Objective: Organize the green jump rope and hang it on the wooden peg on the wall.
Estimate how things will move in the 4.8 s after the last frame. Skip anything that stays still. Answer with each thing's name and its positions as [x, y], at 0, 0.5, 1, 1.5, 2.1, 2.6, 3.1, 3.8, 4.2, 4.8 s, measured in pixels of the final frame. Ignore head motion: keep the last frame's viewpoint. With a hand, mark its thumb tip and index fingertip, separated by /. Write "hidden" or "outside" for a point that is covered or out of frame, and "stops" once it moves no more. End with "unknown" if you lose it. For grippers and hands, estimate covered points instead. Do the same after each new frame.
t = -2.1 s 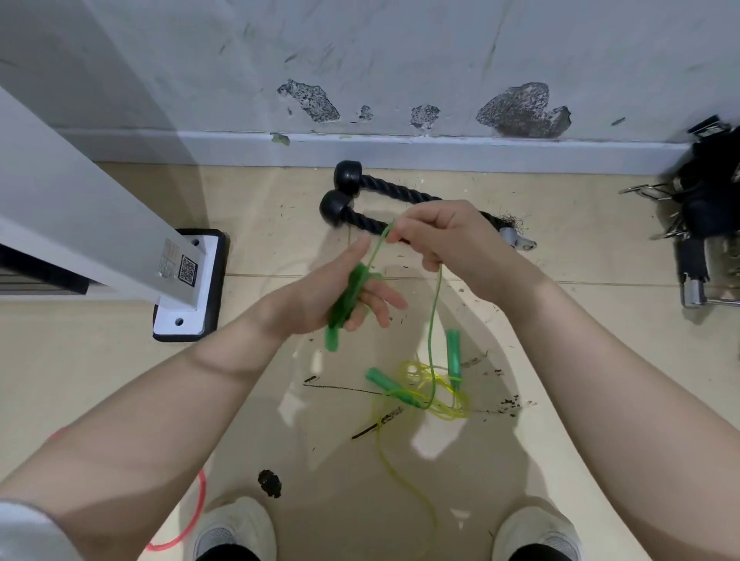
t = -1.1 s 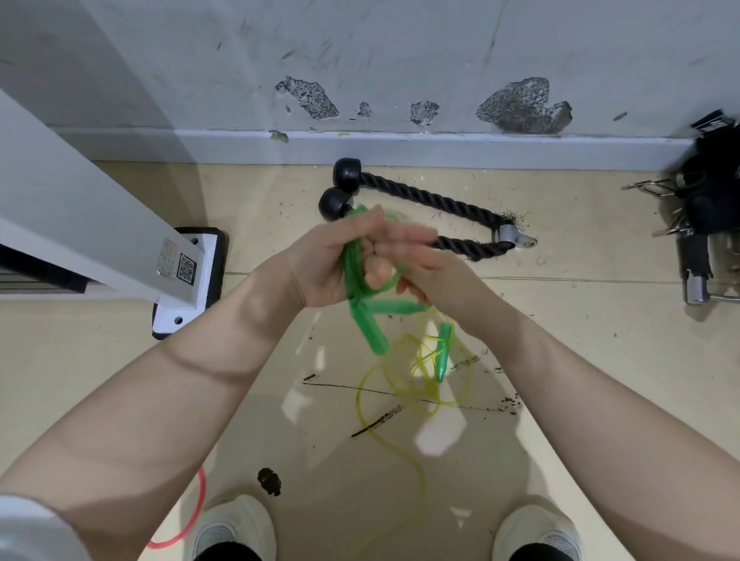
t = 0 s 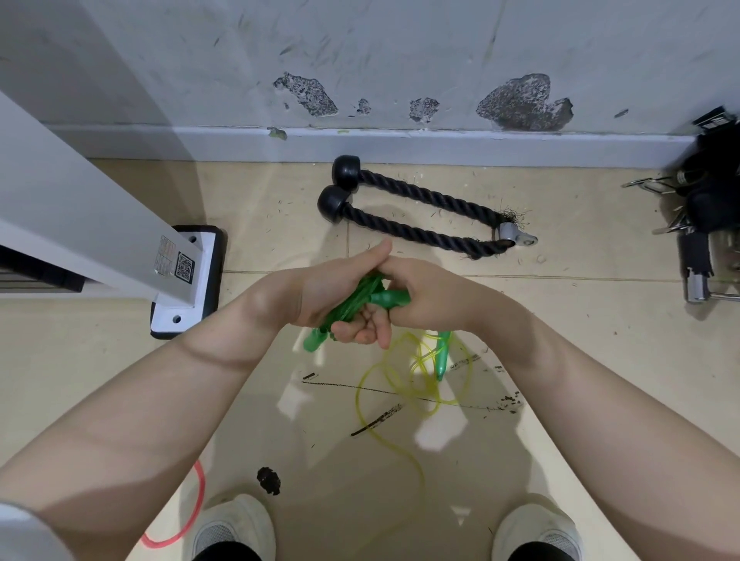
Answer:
green jump rope: [361, 298] [370, 267] [403, 245] [396, 265] [382, 260] [381, 246] [406, 277] [393, 256] [405, 264] hidden
left hand: [393, 242]/[380, 348] [369, 197]/[375, 242] [361, 213]/[415, 246] [399, 242]/[398, 244] [372, 232]/[385, 241] [358, 217]/[380, 214] [430, 290]/[416, 248] [398, 239]/[413, 227] [414, 236]/[430, 221] unknown
right hand: [383, 314]/[348, 282] [387, 270]/[386, 263] [414, 251]/[409, 252] [404, 263]/[408, 255] [427, 246]/[404, 247] [386, 255]/[396, 243] [394, 256]/[406, 229] [427, 207]/[395, 263] [430, 184]/[391, 219] unknown

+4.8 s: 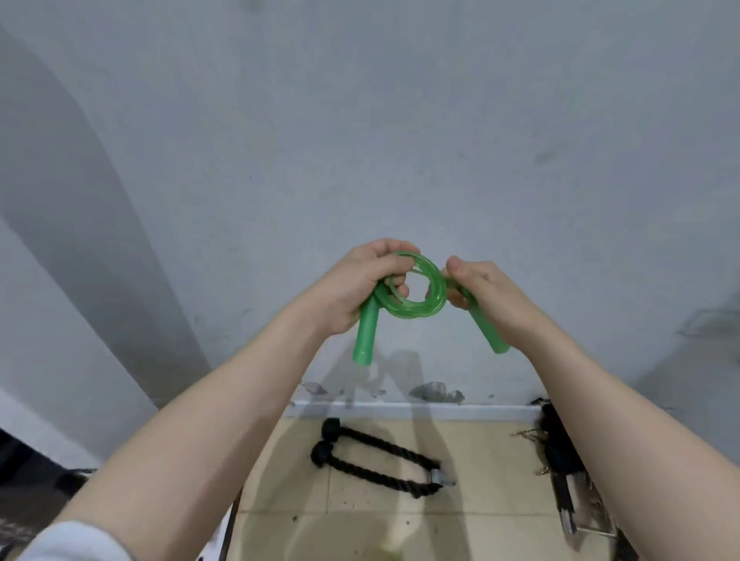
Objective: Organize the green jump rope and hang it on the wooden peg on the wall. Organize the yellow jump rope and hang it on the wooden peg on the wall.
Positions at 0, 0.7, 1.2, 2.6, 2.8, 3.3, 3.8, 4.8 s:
green jump rope: [410, 288] outside outside outside hidden hidden hidden hidden
yellow jump rope with green handles: [384, 554] [384, 554] [384, 554] [384, 554] [384, 554] [384, 554] [348, 549] [333, 548]

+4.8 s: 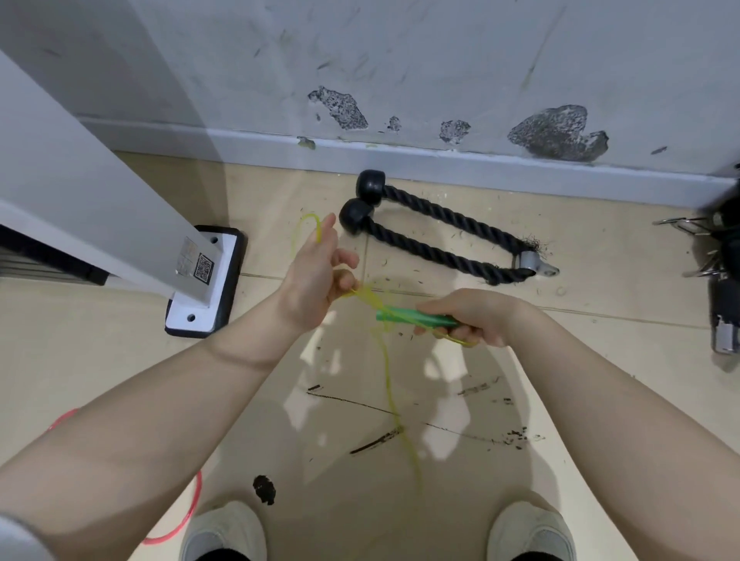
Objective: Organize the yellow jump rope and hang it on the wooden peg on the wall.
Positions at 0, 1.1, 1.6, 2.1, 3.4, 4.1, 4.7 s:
yellow jump rope with green handles: [379, 308] [358, 317] [364, 296] [363, 286] [379, 301] [376, 257] [372, 259]
left hand: [335, 226]/[339, 215] [339, 229]/[368, 250] [318, 263]/[317, 270] [333, 317]/[307, 265] [360, 300]/[364, 296] [317, 267]/[323, 281] [297, 276]/[288, 274]
right hand: [414, 305]/[416, 332] [397, 319]/[369, 291] [450, 246]/[440, 269] [490, 225]/[414, 259] [415, 292]/[412, 299] [476, 258]/[484, 251] [488, 241]/[494, 250]

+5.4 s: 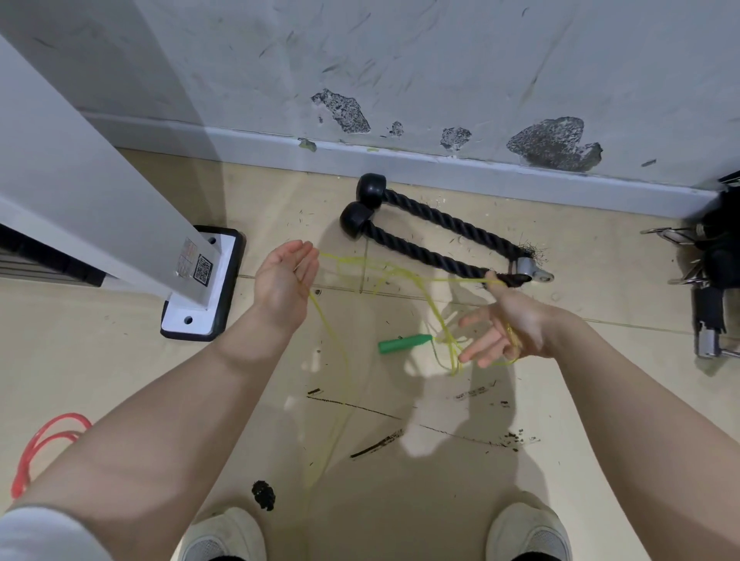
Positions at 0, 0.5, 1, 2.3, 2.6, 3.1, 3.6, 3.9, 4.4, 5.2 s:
yellow jump rope with green handles: [399, 275] [419, 286] [452, 295] [406, 293] [401, 285] [398, 280] [400, 272] [391, 299] [388, 285] [393, 302]
left hand: [293, 257]/[305, 245] [277, 297]/[290, 266] [261, 329]/[259, 315] [397, 294]/[394, 295] [391, 277]/[400, 288] [383, 263]/[390, 270] [312, 270]/[311, 288] [293, 262]/[314, 261] [342, 284]/[338, 282] [331, 280]/[343, 301]
right hand: [479, 279]/[460, 334] [532, 266]/[611, 234] [585, 233]/[507, 252] [458, 275]/[425, 277] [428, 267]/[418, 268] [424, 267]/[413, 266] [505, 245]/[486, 243] [506, 331]/[510, 339] [460, 285]/[456, 288] [447, 315]/[467, 341]

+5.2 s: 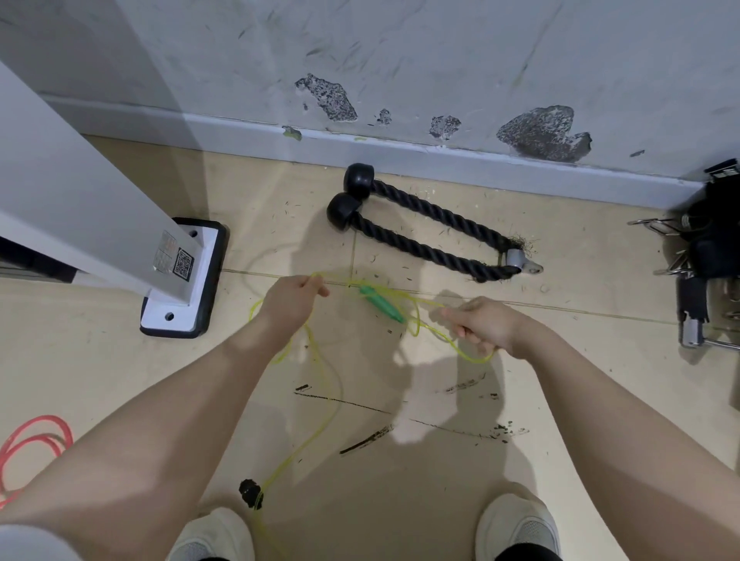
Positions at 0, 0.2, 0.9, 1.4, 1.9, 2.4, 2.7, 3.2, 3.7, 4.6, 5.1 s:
yellow jump rope with green handles: [382, 296] [385, 279] [396, 292] [392, 294] [381, 281] [382, 292] [375, 287] [366, 282] [358, 303] [356, 322] [345, 368]
left hand: [317, 273]/[330, 295] [309, 289]/[320, 311] [326, 286]/[332, 295] [315, 305]/[291, 314] [276, 296]/[267, 296] [284, 305]/[282, 300] [288, 306]/[286, 301] [292, 312]/[286, 307] [268, 310]/[267, 306] [335, 337]/[324, 361] [303, 366]/[288, 384]
right hand: [437, 309]/[457, 335] [523, 238]/[510, 244] [449, 302]/[487, 224] [455, 274]/[461, 230] [477, 261]/[469, 247] [494, 281]/[489, 276] [490, 251]/[469, 244] [530, 218]/[521, 200] [468, 299]/[477, 329] [366, 288]/[376, 295] [369, 356]/[392, 371]

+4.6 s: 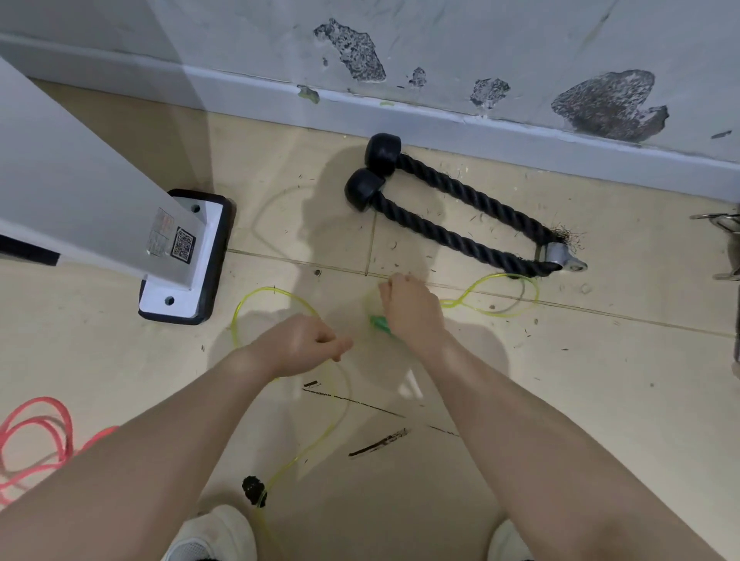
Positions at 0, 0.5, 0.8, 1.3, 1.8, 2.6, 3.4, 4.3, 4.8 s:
yellow jump rope with green handles: [372, 317] [358, 368] [342, 331] [387, 293] [387, 282] [352, 337] [374, 338] [371, 310] [323, 315]
left hand: [349, 337]/[335, 361] [312, 364]/[295, 386] [287, 282]/[277, 287] [356, 253]/[378, 214] [360, 222]/[378, 232] [337, 275]/[367, 216] [358, 371]/[426, 328] [394, 248]/[445, 322] [334, 244]/[319, 229]
right hand: [385, 280]/[395, 287] [384, 355]/[408, 372] [386, 337]/[404, 358] [411, 270]/[384, 287] [495, 228]/[490, 236] [405, 369]/[398, 385] [442, 254]/[440, 277] [446, 211]/[444, 228] [378, 354]/[363, 349]

